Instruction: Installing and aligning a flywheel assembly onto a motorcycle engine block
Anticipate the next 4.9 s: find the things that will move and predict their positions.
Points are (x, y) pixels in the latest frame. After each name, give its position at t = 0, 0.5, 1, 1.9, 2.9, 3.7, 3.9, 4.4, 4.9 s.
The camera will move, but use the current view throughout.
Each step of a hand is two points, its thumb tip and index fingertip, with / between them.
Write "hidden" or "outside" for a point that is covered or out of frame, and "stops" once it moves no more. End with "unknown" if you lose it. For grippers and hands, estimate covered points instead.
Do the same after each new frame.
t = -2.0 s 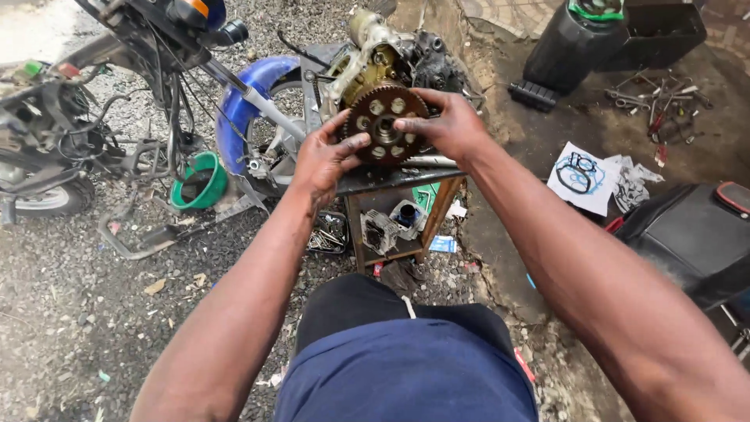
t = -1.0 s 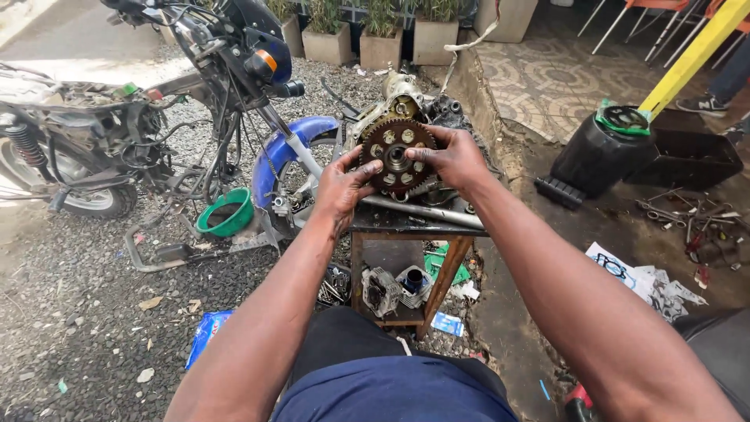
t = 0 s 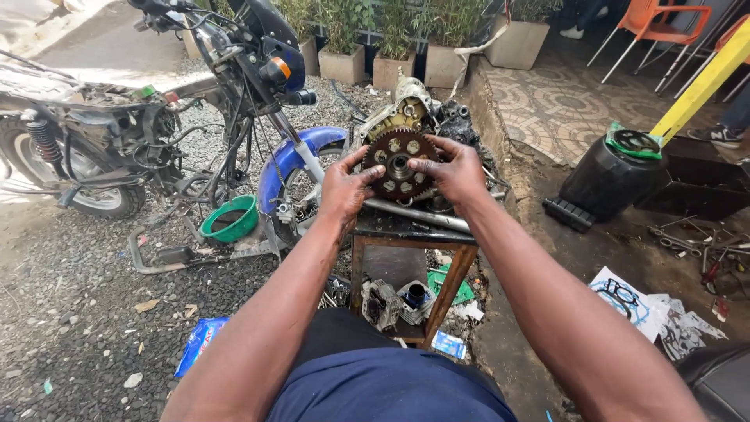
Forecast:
flywheel with toothed gear: (401, 163) (398, 160) (399, 158) (401, 139) (398, 118) (394, 110) (395, 116) (396, 122) (394, 124)
left hand: (380, 170)/(362, 148) (383, 166)/(363, 147) (386, 160)/(367, 144) (387, 139)/(372, 125) (369, 137)/(365, 125) (356, 99)/(358, 96) (366, 76)/(369, 76) (382, 84)/(367, 104) (380, 80)/(365, 96)
right hand: (407, 166)/(424, 137) (404, 163)/(419, 139) (413, 153)/(428, 141) (409, 144)/(427, 126) (363, 113)/(447, 118) (353, 118)/(443, 108) (357, 124)/(444, 113) (359, 130)/(442, 115) (359, 129)/(440, 118)

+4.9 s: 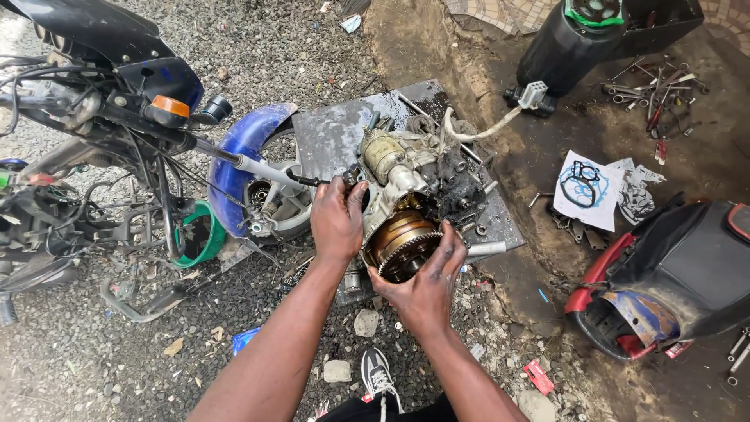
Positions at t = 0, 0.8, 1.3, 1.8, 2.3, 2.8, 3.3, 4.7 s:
left hand: (362, 184)/(350, 201) (366, 187)/(353, 200) (365, 185)/(355, 198) (363, 185)/(356, 201) (362, 183)/(357, 200) (358, 185)/(357, 202) (360, 189)/(359, 204) (360, 187)/(346, 186)
right hand: (373, 269)/(453, 220) (369, 275)/(448, 223) (374, 263)/(448, 223) (370, 273)/(457, 215) (377, 260)/(450, 222) (377, 259)/(447, 225) (375, 264)/(441, 221) (371, 285)/(444, 212)

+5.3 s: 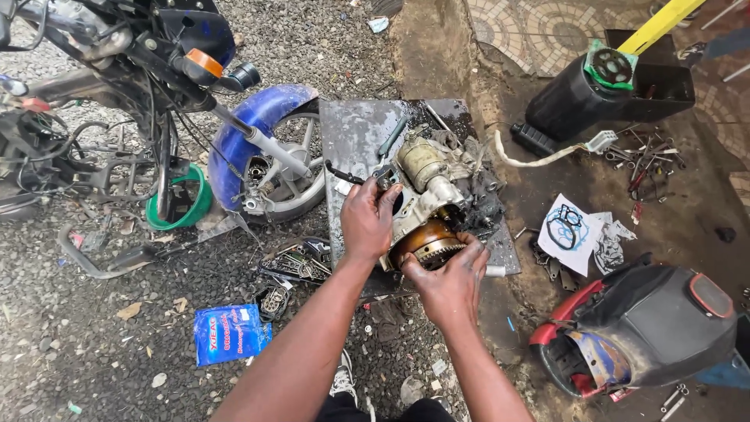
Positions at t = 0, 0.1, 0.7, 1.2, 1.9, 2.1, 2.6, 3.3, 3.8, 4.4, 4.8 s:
small metal washer: hidden hidden hidden hidden hidden hidden hidden (456, 300) (453, 290) (442, 283) (438, 285)
left hand: (395, 189)/(385, 207) (393, 189)/(385, 208) (397, 188)/(381, 192) (405, 187)/(390, 203) (402, 196)/(394, 207) (402, 197)/(393, 205) (409, 194)/(385, 186) (404, 201)/(396, 207) (394, 189)/(379, 181) (404, 205)/(397, 211) (399, 202)/(396, 211)
right hand: (404, 264)/(460, 241) (406, 262)/(461, 240) (389, 271)/(481, 234) (398, 268)/(493, 236) (483, 269)/(518, 258) (506, 258)/(499, 251) (507, 257)/(502, 250) (472, 308)/(470, 296) (459, 293)/(462, 288) (444, 286)/(446, 283) (443, 284)/(444, 283)

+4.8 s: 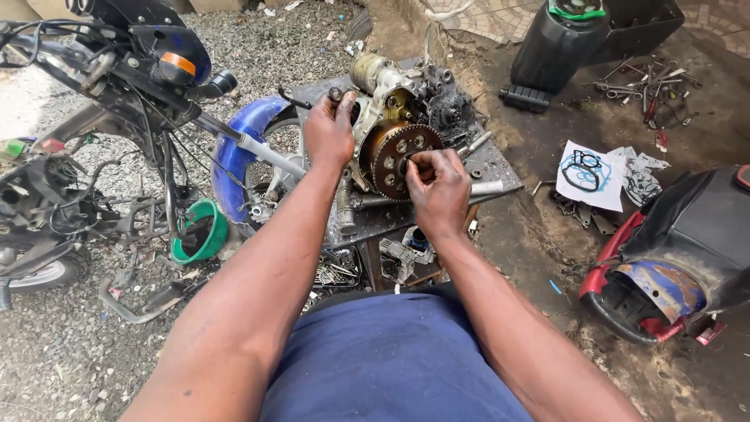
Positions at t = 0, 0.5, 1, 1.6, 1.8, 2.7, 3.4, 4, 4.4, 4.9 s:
small metal nut: (476, 175) (476, 175) (476, 175) (478, 170) (467, 169) (409, 166) (409, 162) (410, 169) (404, 165) (414, 161)
left hand: (349, 96)/(353, 111) (351, 99)/(353, 116) (345, 113)/(323, 96) (351, 87)/(350, 101) (355, 87)/(354, 101) (341, 98)/(344, 106) (342, 95)/(344, 108) (341, 90)/(344, 103) (342, 84)/(346, 100) (347, 86)/(350, 103)
right hand: (413, 165)/(413, 162) (408, 162)/(416, 167) (411, 173)/(414, 162) (473, 172)/(475, 164) (476, 176)/(473, 172) (410, 163)/(413, 155) (403, 161)/(412, 151) (405, 161)/(413, 160) (399, 155)/(405, 161) (407, 154)/(412, 163)

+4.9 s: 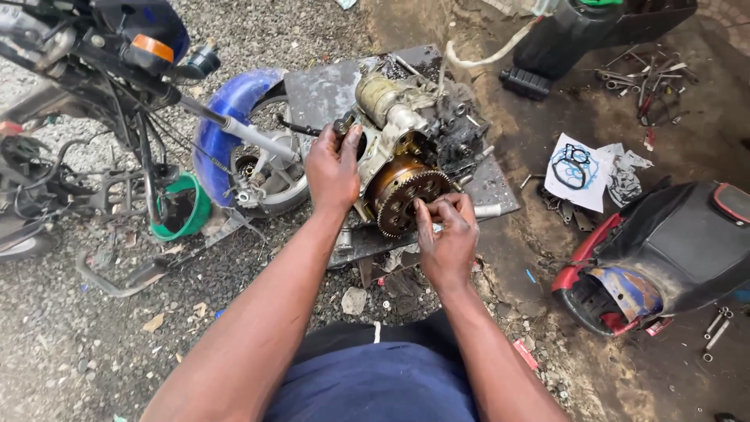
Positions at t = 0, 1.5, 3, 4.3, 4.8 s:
left hand: (360, 135)/(361, 150) (353, 129)/(355, 143) (355, 133)/(356, 144) (356, 136)/(350, 148) (353, 140)/(329, 125)

